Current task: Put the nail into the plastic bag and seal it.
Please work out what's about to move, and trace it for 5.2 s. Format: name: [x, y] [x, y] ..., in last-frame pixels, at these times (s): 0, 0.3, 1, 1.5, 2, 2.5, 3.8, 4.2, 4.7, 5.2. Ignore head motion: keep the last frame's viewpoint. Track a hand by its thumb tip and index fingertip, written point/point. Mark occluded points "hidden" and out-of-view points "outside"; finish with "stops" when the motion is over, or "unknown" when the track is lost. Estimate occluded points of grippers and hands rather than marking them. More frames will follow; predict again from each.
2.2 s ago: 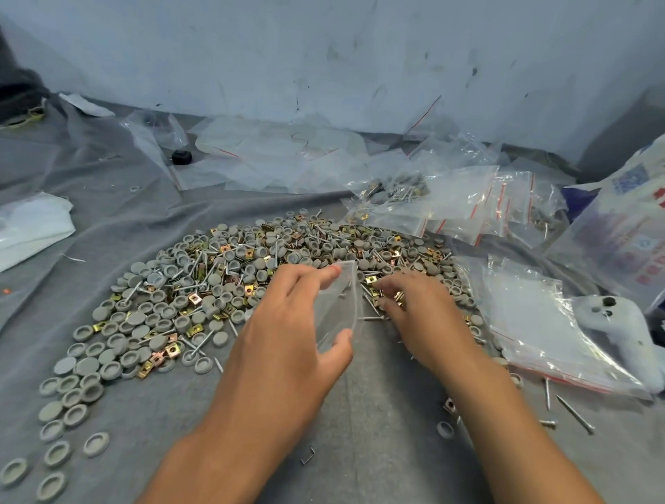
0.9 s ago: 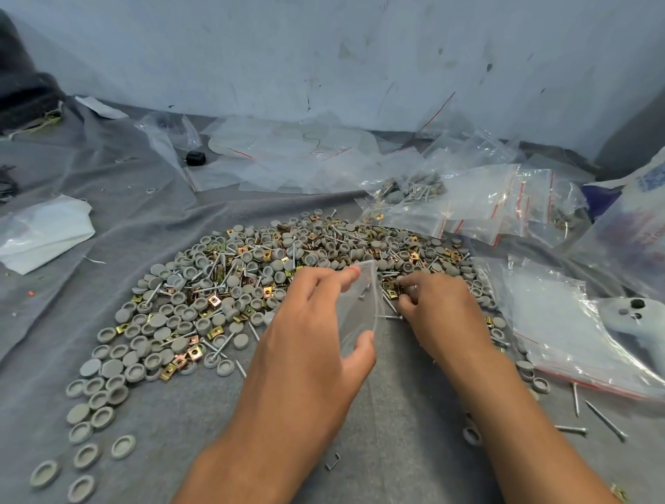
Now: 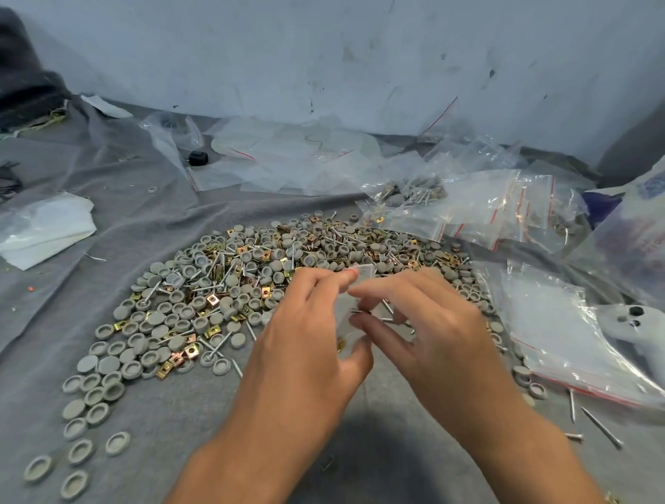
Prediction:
clear zip bag with red seal: [351, 310] [357, 310] [347, 306] [349, 306] [349, 311] [378, 315] [364, 334] [368, 335] [376, 330] [382, 323]
brass square clip nut: hidden hidden [398, 295] [400, 267] [344, 323] hidden hidden hidden hidden hidden
left hand: [372, 337]/[365, 264] [376, 340]/[368, 265] [364, 335]/[356, 261] [367, 333]/[358, 260] [380, 330]/[371, 262] [361, 304]/[372, 277] [377, 300]/[337, 257] [384, 296]/[329, 273] [382, 298]/[338, 251] [371, 292]/[320, 250]
right hand: [359, 312]/[355, 290] [409, 269]/[410, 263] [392, 301]/[391, 291] [383, 276]/[399, 271] [363, 304]/[358, 280] [424, 263]/[415, 259] [397, 285]/[383, 277] [395, 289]/[378, 278] [405, 281]/[388, 276] [421, 277]/[404, 270]

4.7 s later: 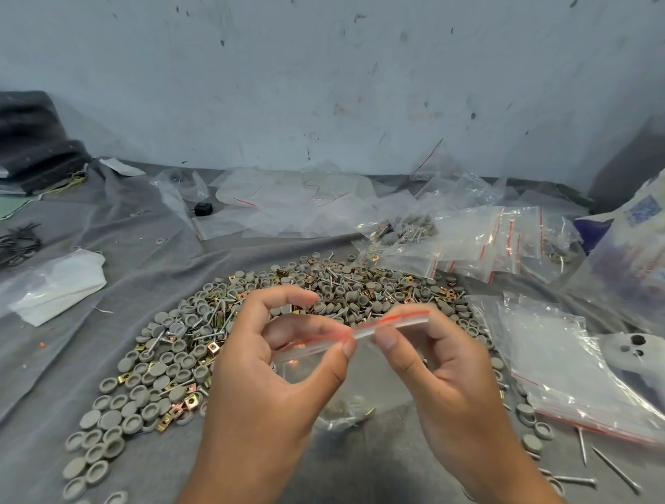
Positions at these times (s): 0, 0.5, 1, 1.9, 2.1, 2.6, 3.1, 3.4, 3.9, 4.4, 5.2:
clear zip bag with red seal: [362, 376] [367, 369] [372, 366] [368, 382] [369, 381] [362, 376] [357, 375] [357, 315] [428, 247] stops
clear zip bag with red seal: [563, 369] [563, 369] [563, 369] [563, 369] [563, 369] [563, 369] [563, 369] [563, 369] [563, 369] [558, 361] [437, 336]
left hand: [361, 346]/[319, 303] [351, 340]/[303, 303] [350, 340]/[296, 302] [354, 344]/[304, 321] [359, 351]/[314, 321] [339, 339]/[330, 292] [324, 328]/[342, 285] [260, 282]/[257, 256] [238, 274]/[246, 261] [275, 287]/[283, 276] [417, 375]/[402, 343]
right hand: [383, 328]/[369, 323] [399, 323]/[384, 316] [415, 315]/[397, 311] [379, 344]/[397, 316] [385, 345]/[408, 301] [399, 332]/[408, 315] [396, 328]/[401, 299] [369, 231]/[378, 228] [504, 302]/[517, 292] [557, 385]/[553, 383] [449, 282]/[430, 288]

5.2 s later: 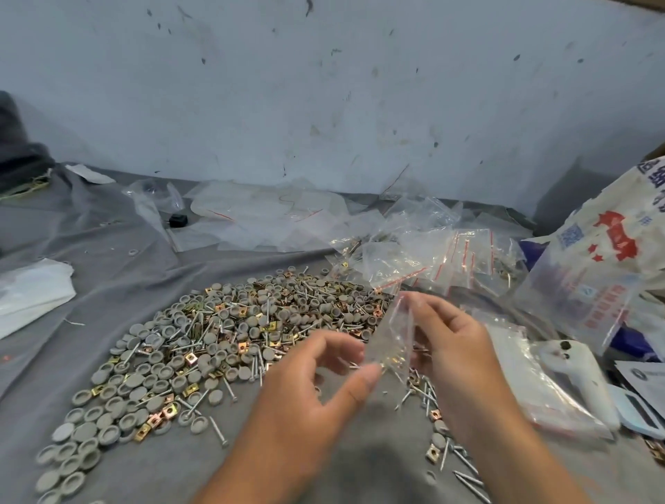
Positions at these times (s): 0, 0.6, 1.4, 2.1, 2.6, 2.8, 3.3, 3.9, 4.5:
clear zip bag with red seal: [393, 341] [295, 370] [328, 347] [245, 328] [190, 359] [181, 368] [226, 352] [276, 351] [268, 357]
grey plastic caps: hidden hidden hidden hidden hidden [319, 345] [330, 353] [340, 341] [353, 401]
left hand: [377, 374]/[366, 349] [322, 346]/[314, 350] [308, 355]/[308, 346] [228, 333]/[266, 312] [259, 348]/[262, 340] [261, 351]/[255, 338] [266, 363]/[276, 324] [312, 368]/[299, 338] [308, 365]/[295, 339]
right hand: [405, 297]/[390, 302] [329, 332]/[330, 322] [329, 356]/[305, 344] [328, 335]/[313, 321] [308, 325]/[292, 318] [319, 358]/[295, 334] [333, 360]/[326, 352] [336, 337]/[336, 343] [342, 402]/[353, 400]

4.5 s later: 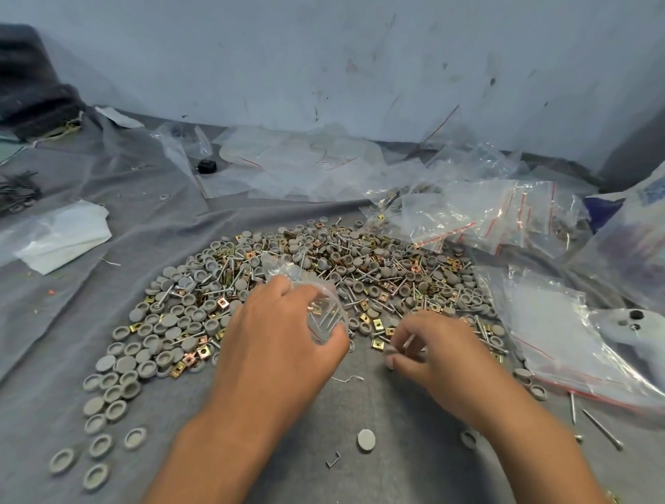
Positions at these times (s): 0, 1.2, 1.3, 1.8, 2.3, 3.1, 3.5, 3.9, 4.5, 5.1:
clear zip bag with red seal: [314, 299] [325, 308] [326, 309] [324, 305] [319, 304] [315, 307] [312, 301] [283, 283] [287, 293] [290, 292]
grey plastic cap: [366, 440] [366, 440] [366, 440] [366, 425] [367, 369] [369, 297] hidden hidden hidden hidden
steel nails: hidden hidden hidden hidden hidden hidden hidden [333, 340] [329, 347] [333, 363]
left hand: [348, 316]/[334, 288] [365, 333]/[357, 296] [364, 330]/[356, 294] [353, 325]/[343, 292] [347, 320]/[340, 286] [345, 322]/[333, 283] [349, 324]/[336, 294] [316, 295]/[307, 268] [313, 308]/[302, 274] [313, 308]/[298, 275]
right hand: [381, 357]/[394, 356] [348, 325]/[343, 306] [349, 323]/[341, 302] [359, 424]/[369, 399] [355, 319]/[351, 309] [376, 292]/[362, 290] [332, 318]/[317, 303] [360, 301]/[360, 287] [329, 335]/[334, 330] [337, 356]/[340, 356]

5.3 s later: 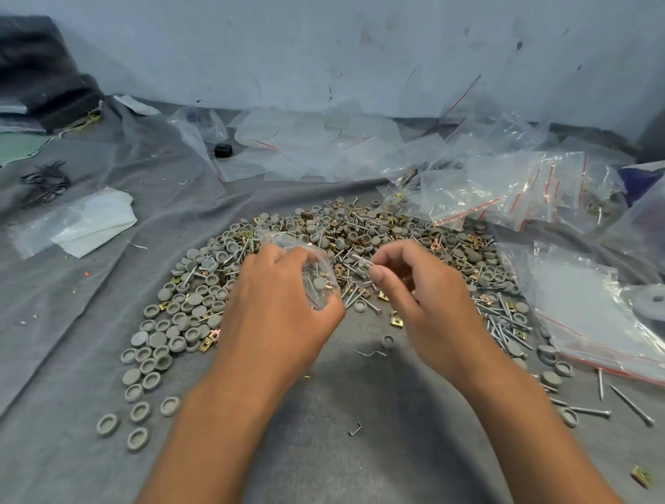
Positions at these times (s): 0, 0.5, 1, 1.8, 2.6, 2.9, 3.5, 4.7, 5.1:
steel nails: [363, 262] [335, 283] hidden hidden hidden hidden hidden hidden hidden
steel nail: hidden hidden hidden [353, 304] [330, 281] hidden hidden hidden hidden
left hand: [337, 289]/[321, 250] [347, 294]/[334, 262] [343, 292]/[332, 255] [337, 289]/[325, 252] [354, 288]/[334, 258] [347, 295]/[331, 262] [339, 289]/[326, 256] [333, 289]/[325, 258] [333, 284]/[320, 254]
right hand: [367, 267]/[368, 275] [336, 293]/[333, 270] [374, 300]/[371, 287] [354, 300]/[351, 294] [344, 291]/[344, 282] [337, 300]/[331, 274] [354, 300]/[351, 296] [319, 284]/[320, 274] [388, 253]/[386, 253]

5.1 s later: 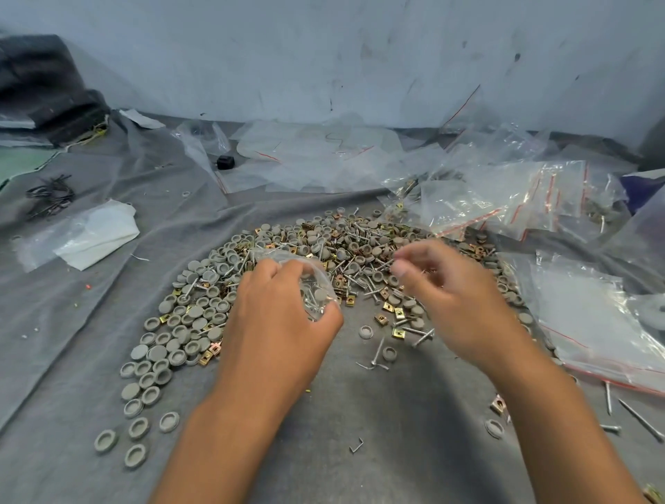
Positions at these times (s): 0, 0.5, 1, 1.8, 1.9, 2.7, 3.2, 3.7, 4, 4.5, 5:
clear zip bag with red seal: [312, 283] [317, 283] [315, 286] [325, 284] [325, 284] [324, 284] [331, 289] [334, 290] stops
brass square clip nut: hidden hidden [389, 309] [390, 308] [387, 306] [351, 279] hidden hidden hidden hidden hidden
brass square clip nut: hidden hidden hidden hidden hidden hidden hidden [388, 306] [396, 298] [392, 279] [386, 287]
left hand: [335, 296]/[322, 266] [337, 298]/[326, 263] [334, 294]/[323, 261] [339, 285]/[333, 256] [338, 284]/[331, 257] [353, 298]/[334, 262] [356, 304]/[340, 263] stops
right hand: [390, 265]/[387, 265] [366, 296]/[368, 303] [396, 259]/[397, 249] [394, 296]/[390, 299] [385, 301]/[382, 295] [356, 281]/[359, 267] [365, 281]/[363, 273] [391, 313]/[386, 305] [411, 289]/[392, 294] [398, 283]/[386, 267] [392, 288]/[376, 263]

